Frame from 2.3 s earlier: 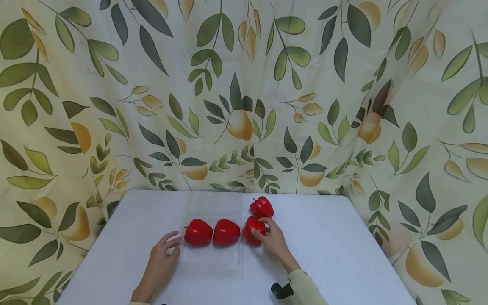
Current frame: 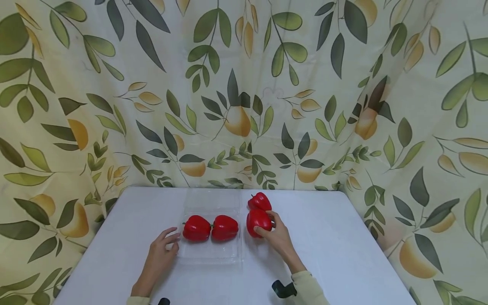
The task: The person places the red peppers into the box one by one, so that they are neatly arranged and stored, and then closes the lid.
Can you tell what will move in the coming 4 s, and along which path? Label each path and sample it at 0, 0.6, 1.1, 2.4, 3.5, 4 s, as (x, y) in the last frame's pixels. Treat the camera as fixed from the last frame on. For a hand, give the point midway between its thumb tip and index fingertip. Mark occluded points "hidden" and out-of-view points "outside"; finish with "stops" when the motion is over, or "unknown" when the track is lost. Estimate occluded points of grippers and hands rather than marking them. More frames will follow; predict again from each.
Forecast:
red bell pepper: (258, 223) (258, 220) (255, 221) (240, 226) (220, 235) (216, 237)
right hand: (269, 221) (269, 220) (265, 220) (251, 224) (232, 233) (228, 234)

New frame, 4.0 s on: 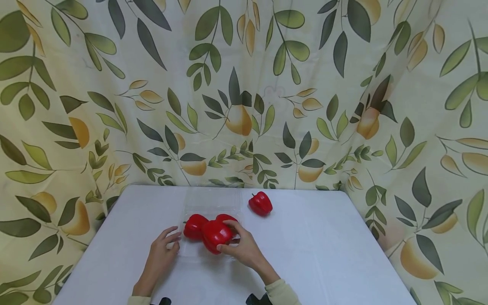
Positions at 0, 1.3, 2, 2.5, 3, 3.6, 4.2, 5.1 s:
red bell pepper: (217, 236) (211, 238) (208, 238) (207, 239) (208, 240) (204, 240) (200, 242) (199, 243)
right hand: (229, 233) (224, 235) (221, 236) (221, 237) (221, 237) (218, 236) (215, 236) (215, 240)

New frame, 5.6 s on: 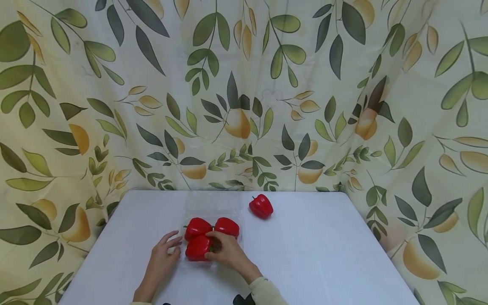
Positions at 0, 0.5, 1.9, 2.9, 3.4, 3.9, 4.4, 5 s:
right hand: (214, 245) (217, 241) (243, 223) (259, 220) (265, 216) (270, 213) (273, 208) (275, 204)

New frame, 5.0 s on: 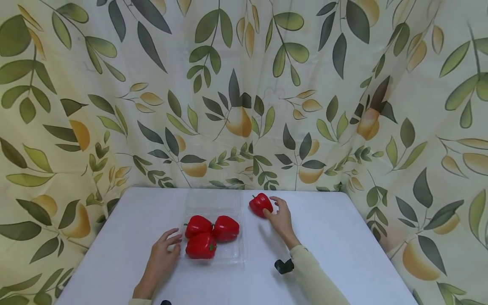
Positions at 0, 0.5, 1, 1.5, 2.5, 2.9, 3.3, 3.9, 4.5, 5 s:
red bell pepper: (261, 205) (261, 205) (260, 205) (261, 206) (259, 212) (255, 216) (255, 217) (256, 221) (255, 223) (251, 225)
right hand: (275, 203) (273, 199) (270, 201) (271, 202) (270, 208) (268, 213) (269, 215) (269, 219) (267, 218) (261, 222)

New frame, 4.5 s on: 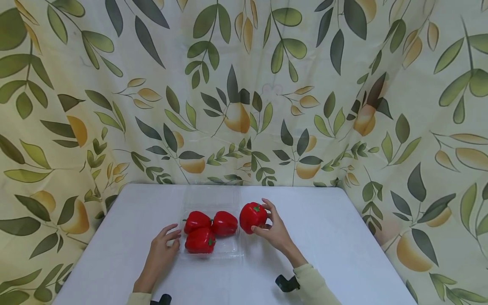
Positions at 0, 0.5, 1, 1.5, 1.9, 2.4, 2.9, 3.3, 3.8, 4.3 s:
red bell pepper: (253, 218) (250, 220) (242, 226) (235, 230) (233, 233) (233, 236) (229, 236) stops
right hand: (265, 213) (259, 217) (251, 223) (248, 230) (245, 230) (242, 231) (239, 231) stops

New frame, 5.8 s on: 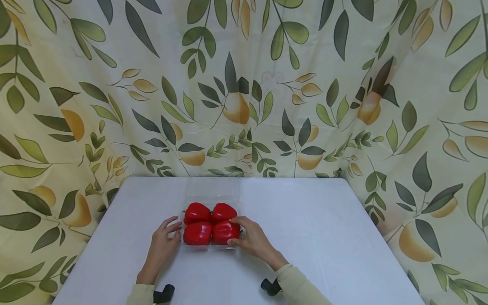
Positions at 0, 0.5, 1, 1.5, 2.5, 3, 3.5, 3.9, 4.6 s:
right hand: (238, 231) (237, 231) (240, 221) (246, 204) (251, 189) stops

